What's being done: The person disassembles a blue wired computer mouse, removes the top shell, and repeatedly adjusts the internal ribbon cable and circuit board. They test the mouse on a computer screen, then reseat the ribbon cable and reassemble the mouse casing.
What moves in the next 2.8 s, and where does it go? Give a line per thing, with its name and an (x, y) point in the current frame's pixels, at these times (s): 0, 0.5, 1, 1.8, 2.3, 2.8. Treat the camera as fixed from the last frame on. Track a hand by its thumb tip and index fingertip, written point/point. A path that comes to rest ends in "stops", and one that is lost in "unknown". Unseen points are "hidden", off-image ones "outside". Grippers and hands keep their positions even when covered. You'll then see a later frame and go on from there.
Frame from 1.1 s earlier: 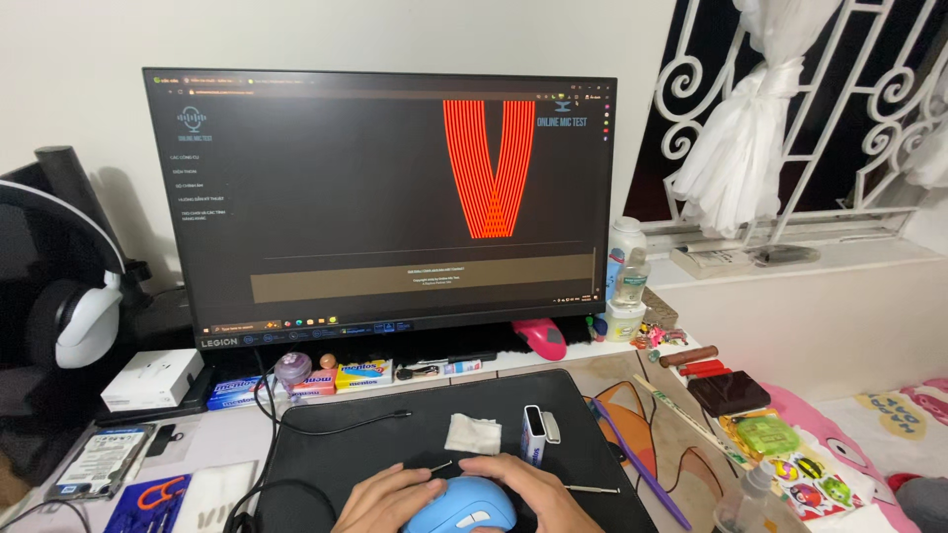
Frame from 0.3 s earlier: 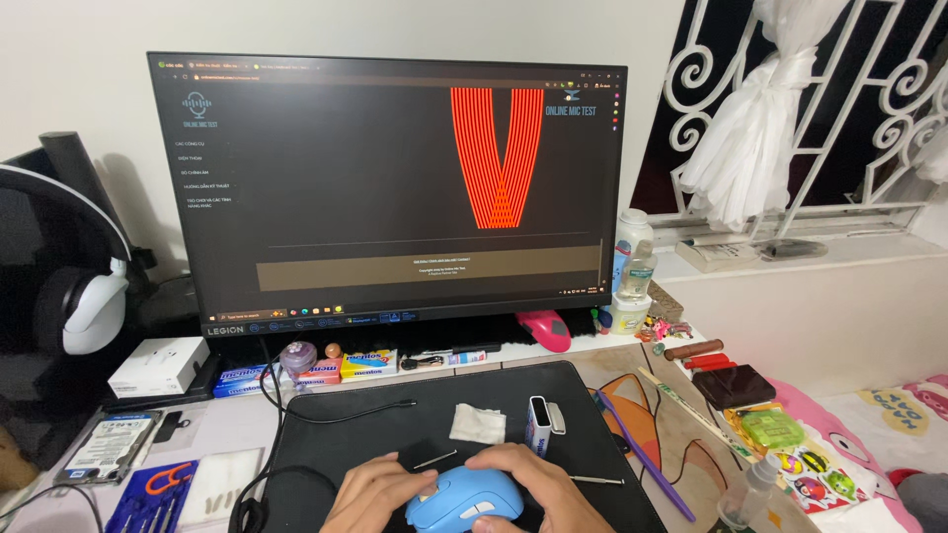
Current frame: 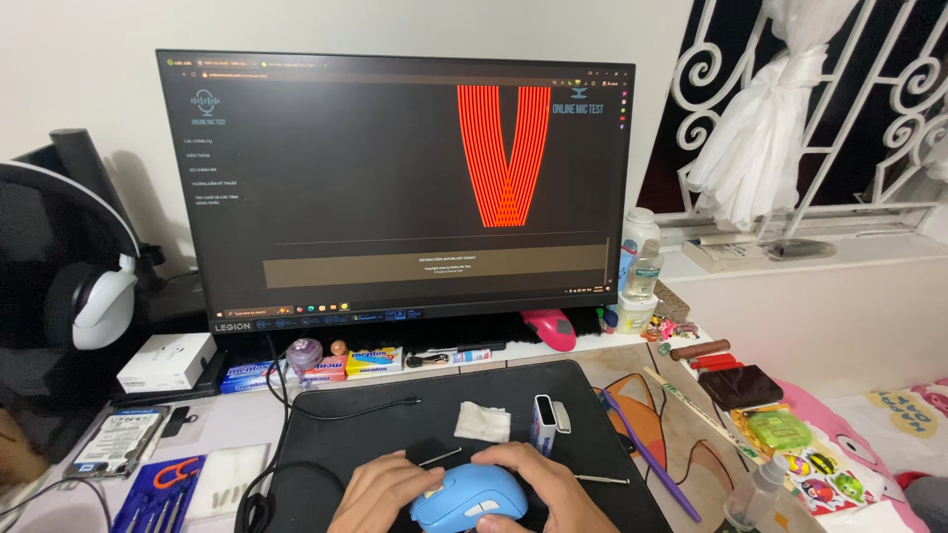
left hand: outside/(445, 469) (429, 516)/(447, 471) (432, 510)/(440, 468) (425, 532)/(433, 458) (431, 509)/(432, 474) (425, 505)/(426, 465)
right hand: (480, 517)/(471, 457) (478, 519)/(470, 459) (480, 522)/(471, 461) (493, 514)/(489, 453) (493, 479)/(489, 443) (506, 457)/(496, 444)

